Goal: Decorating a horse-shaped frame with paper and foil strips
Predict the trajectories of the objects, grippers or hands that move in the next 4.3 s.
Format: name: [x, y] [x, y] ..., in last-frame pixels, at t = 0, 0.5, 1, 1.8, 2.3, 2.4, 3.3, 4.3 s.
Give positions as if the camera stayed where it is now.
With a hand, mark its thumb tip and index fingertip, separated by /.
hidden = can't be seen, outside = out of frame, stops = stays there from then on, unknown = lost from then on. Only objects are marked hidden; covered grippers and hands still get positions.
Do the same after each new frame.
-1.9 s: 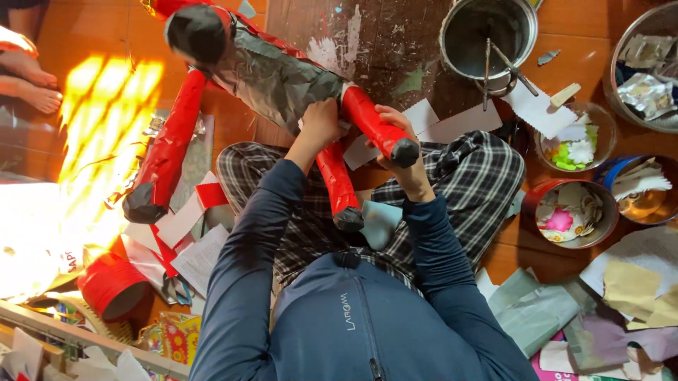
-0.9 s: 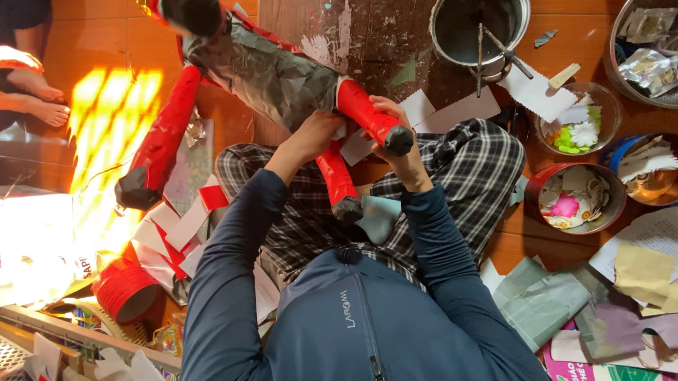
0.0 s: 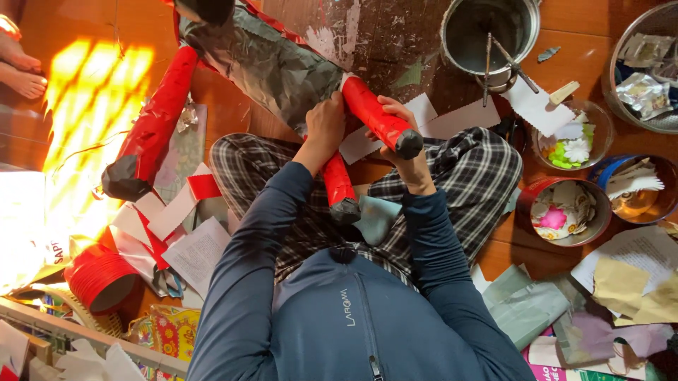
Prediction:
red paper horse frame: [273, 68] [270, 62] [270, 64] [270, 67] [311, 109] [309, 114] [300, 114] [304, 108]
left hand: [341, 114]/[337, 104] [347, 125]/[340, 116] [320, 85]/[324, 55] [215, 101]/[204, 72] [138, 126]/[138, 121] [140, 116]/[132, 106] [162, 96]/[154, 93] [165, 86]/[150, 64]
right hand: [379, 151]/[384, 108] [383, 151]/[386, 107] [375, 158]/[377, 117] [419, 100]/[432, 65] [478, 96]/[477, 54] [477, 98]/[475, 58] [473, 96]/[470, 53] [476, 85]/[473, 43]

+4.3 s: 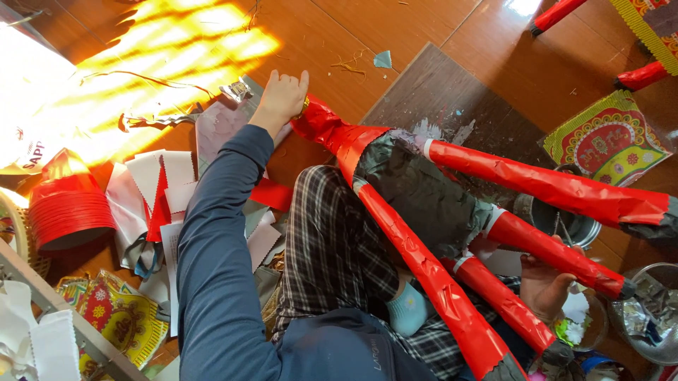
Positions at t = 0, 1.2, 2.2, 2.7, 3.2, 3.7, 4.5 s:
red paper horse frame: [418, 196] [418, 193] [379, 87] [370, 100] stops
short red paper strip with white back: hidden hidden hidden hidden [421, 263] [424, 258] [408, 236]
thin glue brush: [576, 266] [576, 266] [576, 266] [576, 266] [576, 266] [576, 266] [519, 268]
left hand: [302, 91]/[304, 69] [290, 92]/[284, 86] [326, 186]/[320, 167] [343, 225]/[344, 223] [385, 266]/[391, 259] [384, 265]/[393, 250] [390, 243]/[391, 235]
right hand: [573, 278]/[577, 244] [572, 277]/[576, 243] [425, 184]/[447, 158] [430, 220]/[431, 211] [464, 277]/[470, 267] [463, 268]/[463, 271] [497, 267]/[516, 262]

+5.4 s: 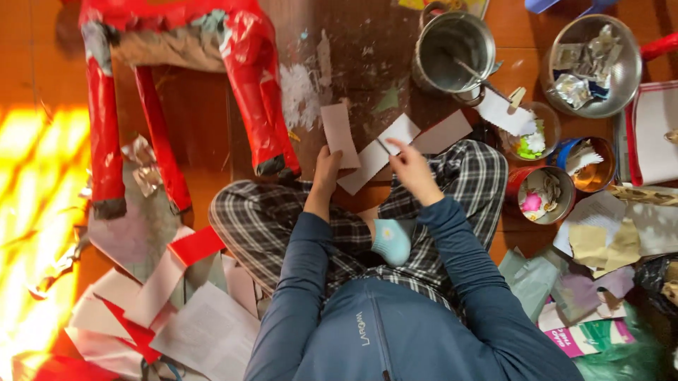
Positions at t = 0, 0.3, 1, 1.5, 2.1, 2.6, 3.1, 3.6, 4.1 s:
thin glue brush: [389, 151] [347, 137] [358, 184] [348, 135] [350, 136] [347, 132] [369, 142] [441, 72] [441, 91]
left hand: [343, 150]/[338, 143] [343, 155]/[334, 151] [333, 142]/[325, 148] [337, 148]/[327, 153] [338, 146]/[327, 152] [336, 149]/[326, 153] [335, 150]/[334, 146] stops
right hand: [395, 156]/[388, 141] [378, 162]/[361, 143] [385, 210]/[374, 200] [365, 158]/[353, 142] [370, 165]/[355, 148] [362, 156]/[351, 151] [371, 152]/[364, 138] [406, 108]/[422, 85] [431, 96]/[434, 78]

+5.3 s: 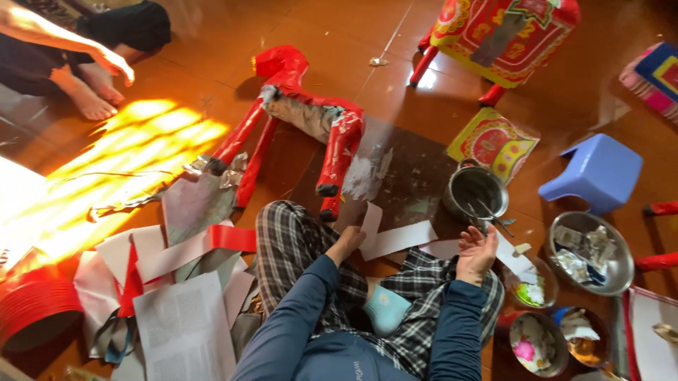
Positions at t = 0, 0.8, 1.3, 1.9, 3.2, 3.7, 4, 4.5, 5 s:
red paper horse frame: [304, 110] [304, 110] [304, 110] [293, 99] [393, 107] [402, 102] [404, 103] [401, 104] [410, 105]
short red paper strip with white back: [370, 224] [384, 236] [382, 216] [385, 220] [382, 247] [379, 172] stops
left hand: [371, 228]/[369, 232] [373, 230]/[368, 224] [370, 188]/[367, 191] [326, 144]/[311, 129] [363, 220]/[339, 188] [355, 184]/[338, 143] [370, 150]/[376, 127] [369, 153]/[375, 129] [366, 153]/[368, 126]
right hand: [497, 231]/[493, 222] [393, 250]/[405, 229] [399, 223]/[404, 224] [403, 216]/[401, 213] [382, 227]/[385, 229] [387, 126]/[394, 130] [385, 133]/[397, 134] [385, 134]/[411, 121] [401, 153]/[408, 131]

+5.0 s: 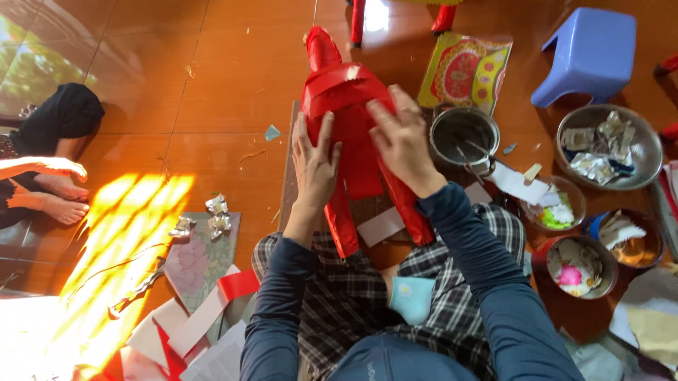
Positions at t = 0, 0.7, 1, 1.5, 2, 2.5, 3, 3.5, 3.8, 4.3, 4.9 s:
red paper horse frame: [344, 101] [349, 104] [347, 103] [352, 100] [352, 99] [342, 91] [315, 88] [318, 89] [318, 89] [317, 98] [321, 102]
short red paper strip with white back: [360, 161] [356, 166] [357, 165] [353, 147] [352, 140] [343, 126] hidden hidden hidden hidden hidden
left hand: [339, 143]/[329, 115] [352, 155]/[297, 122] [348, 152]/[295, 121] [350, 158]/[302, 125] [350, 150]/[304, 123] [334, 152]/[310, 138] [315, 143]/[307, 142] [315, 147]/[309, 148] [317, 149]/[312, 151] [321, 161]/[272, 138] [336, 156]/[328, 127]
right hand: [373, 129]/[370, 105] [355, 186]/[357, 181] [364, 197]/[362, 202] [360, 171]/[349, 158] [352, 169]/[349, 149] [344, 139]/[344, 129] [329, 125]/[329, 120] [318, 135]/[319, 122] [321, 133]/[322, 126] [392, 147]/[389, 140] [348, 132]/[335, 106]

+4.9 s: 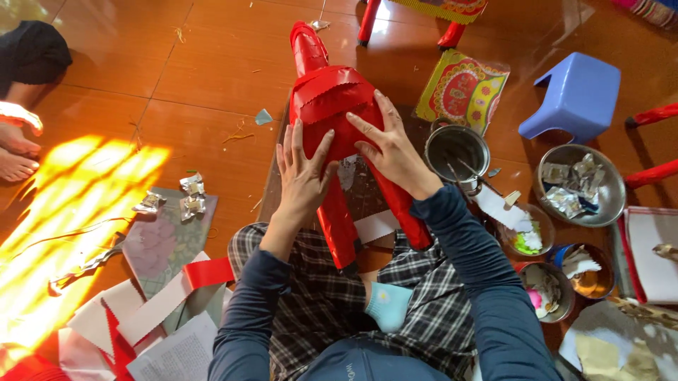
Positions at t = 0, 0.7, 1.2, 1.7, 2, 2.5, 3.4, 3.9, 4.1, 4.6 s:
red paper horse frame: [334, 106] [338, 108] [353, 110] [328, 103] [356, 79] [412, 101] [380, 122] [378, 151] [379, 142] [370, 124]
left hand: [338, 163]/[333, 132] [327, 162]/[307, 128] [343, 207]/[319, 190] [347, 215]/[329, 189] [301, 188]/[273, 166] [322, 198]/[319, 186] [324, 205]/[313, 200] [327, 211]/[313, 215] [330, 208]/[317, 213] [322, 204]/[306, 180]
right hand: [354, 140]/[345, 111] [380, 144]/[388, 100] [383, 238]/[354, 226] [344, 286]/[335, 242] [399, 247]/[399, 215] [396, 194]/[417, 180] [422, 164]/[417, 163] [422, 152]/[420, 148] [418, 161]/[418, 157] [409, 197]/[410, 185]

